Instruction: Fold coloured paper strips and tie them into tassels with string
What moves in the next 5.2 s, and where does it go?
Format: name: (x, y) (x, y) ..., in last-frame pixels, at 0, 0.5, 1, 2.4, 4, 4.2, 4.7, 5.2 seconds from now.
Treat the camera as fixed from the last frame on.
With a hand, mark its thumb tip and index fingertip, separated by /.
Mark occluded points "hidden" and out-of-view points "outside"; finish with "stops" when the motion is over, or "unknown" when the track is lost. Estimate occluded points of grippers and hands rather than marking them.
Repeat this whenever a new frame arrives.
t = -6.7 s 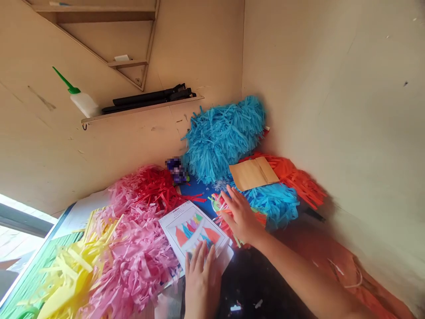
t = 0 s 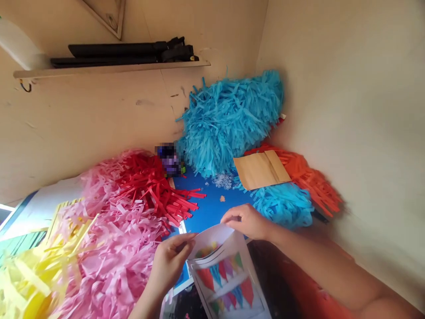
white packet with tassel garland picture: (226, 276) (223, 275) (226, 278) (227, 281) (217, 285) (216, 289) (218, 294) (224, 302)
left hand: (194, 240)/(197, 236) (194, 239)/(206, 237) (204, 226)/(203, 229) (193, 240)/(203, 240) (189, 281)/(191, 262) (187, 286)/(190, 266) (187, 291)/(181, 277) (186, 282)/(184, 285)
right hand: (228, 223)/(220, 224) (229, 223)/(220, 230) (217, 221)/(214, 223) (221, 223)/(219, 229) (240, 291)/(240, 237) (237, 305)/(244, 241) (237, 283)/(241, 255) (239, 255)/(241, 253)

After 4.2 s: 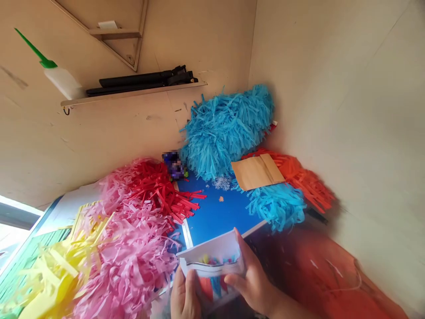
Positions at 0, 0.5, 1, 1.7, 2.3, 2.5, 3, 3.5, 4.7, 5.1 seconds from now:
white packet with tassel garland picture: (212, 270) (214, 276) (219, 280) (219, 285) (220, 288) (220, 287) (221, 283) (223, 282) (220, 291) (232, 281)
left hand: (188, 267)/(191, 255) (189, 273)/(183, 263) (187, 265)/(186, 267) (189, 268)/(194, 259) (194, 277)/(199, 274) (203, 262)/(204, 256) (205, 241)/(208, 248) (211, 245)/(218, 246) (202, 253)/(203, 255) (216, 257)/(210, 248)
right hand: (229, 282)/(237, 231) (230, 266)/(234, 243) (232, 242)/(234, 241) (228, 247)/(225, 245) (225, 254)/(220, 256) (221, 247)/(212, 251) (219, 234)/(211, 237) (222, 240)/(215, 242) (219, 255)/(211, 248) (230, 264)/(230, 231)

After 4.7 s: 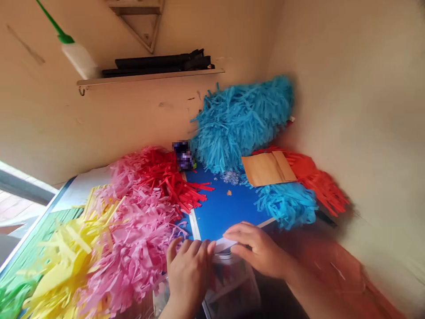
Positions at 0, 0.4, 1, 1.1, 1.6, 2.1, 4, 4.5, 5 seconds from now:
brown paper envelope: (269, 168) (269, 168) (269, 168) (269, 168) (269, 168) (269, 168) (265, 165) (279, 166) (238, 240)
white packet with tassel garland picture: (230, 280) (240, 272) (235, 267) (237, 266) (240, 268) (247, 268) hidden hidden hidden
left hand: (212, 242)/(211, 244) (224, 247)/(218, 238) (232, 237)/(237, 228) (237, 238)/(242, 228) (243, 246)/(248, 232) (233, 253)/(234, 244) unknown
right hand: (230, 246)/(221, 238) (241, 255)/(240, 223) (237, 253)/(234, 242) (238, 253)/(235, 242) (240, 256)/(234, 241) (250, 244)/(247, 235) (286, 160)/(291, 165) (287, 162)/(284, 162) (251, 233)/(245, 237)

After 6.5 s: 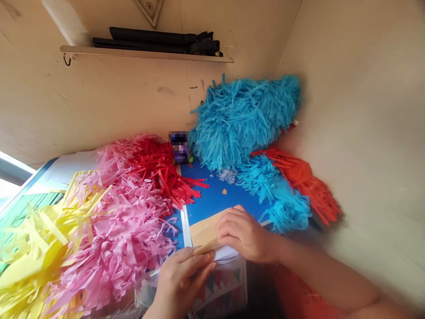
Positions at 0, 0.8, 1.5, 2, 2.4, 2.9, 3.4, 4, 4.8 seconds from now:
brown paper envelope: (211, 232) (221, 230) (270, 182) (277, 183) stops
white packet with tassel garland picture: (222, 282) (223, 284) (229, 281) (232, 292) (230, 292) (234, 293) (226, 249) (244, 251) (235, 246)
left hand: (212, 262)/(215, 257) (214, 264)/(216, 260) (213, 269)/(217, 264) (209, 280)/(214, 268) (205, 279)/(211, 271) (206, 283)/(217, 275) (189, 301)/(211, 300) (204, 280)/(238, 291) (196, 277)/(224, 274)
right hand: (219, 237)/(223, 242) (234, 246)/(228, 225) (274, 200)/(299, 168) (235, 268)/(243, 213) (235, 270)/(243, 215) (243, 274)/(249, 215) outside/(281, 300) (247, 276)/(245, 264) (238, 263)/(241, 259)

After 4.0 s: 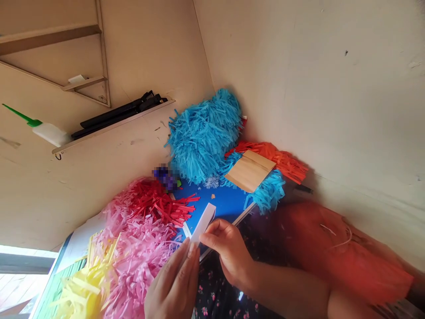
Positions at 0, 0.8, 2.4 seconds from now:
white packet with tassel garland picture: (203, 229) (201, 229) (211, 244)
left hand: (188, 259)/(195, 249) (185, 261)/(193, 247) (185, 299)/(199, 282)
right hand: (197, 239)/(207, 236) (197, 236)/(207, 235) (213, 282)/(201, 259)

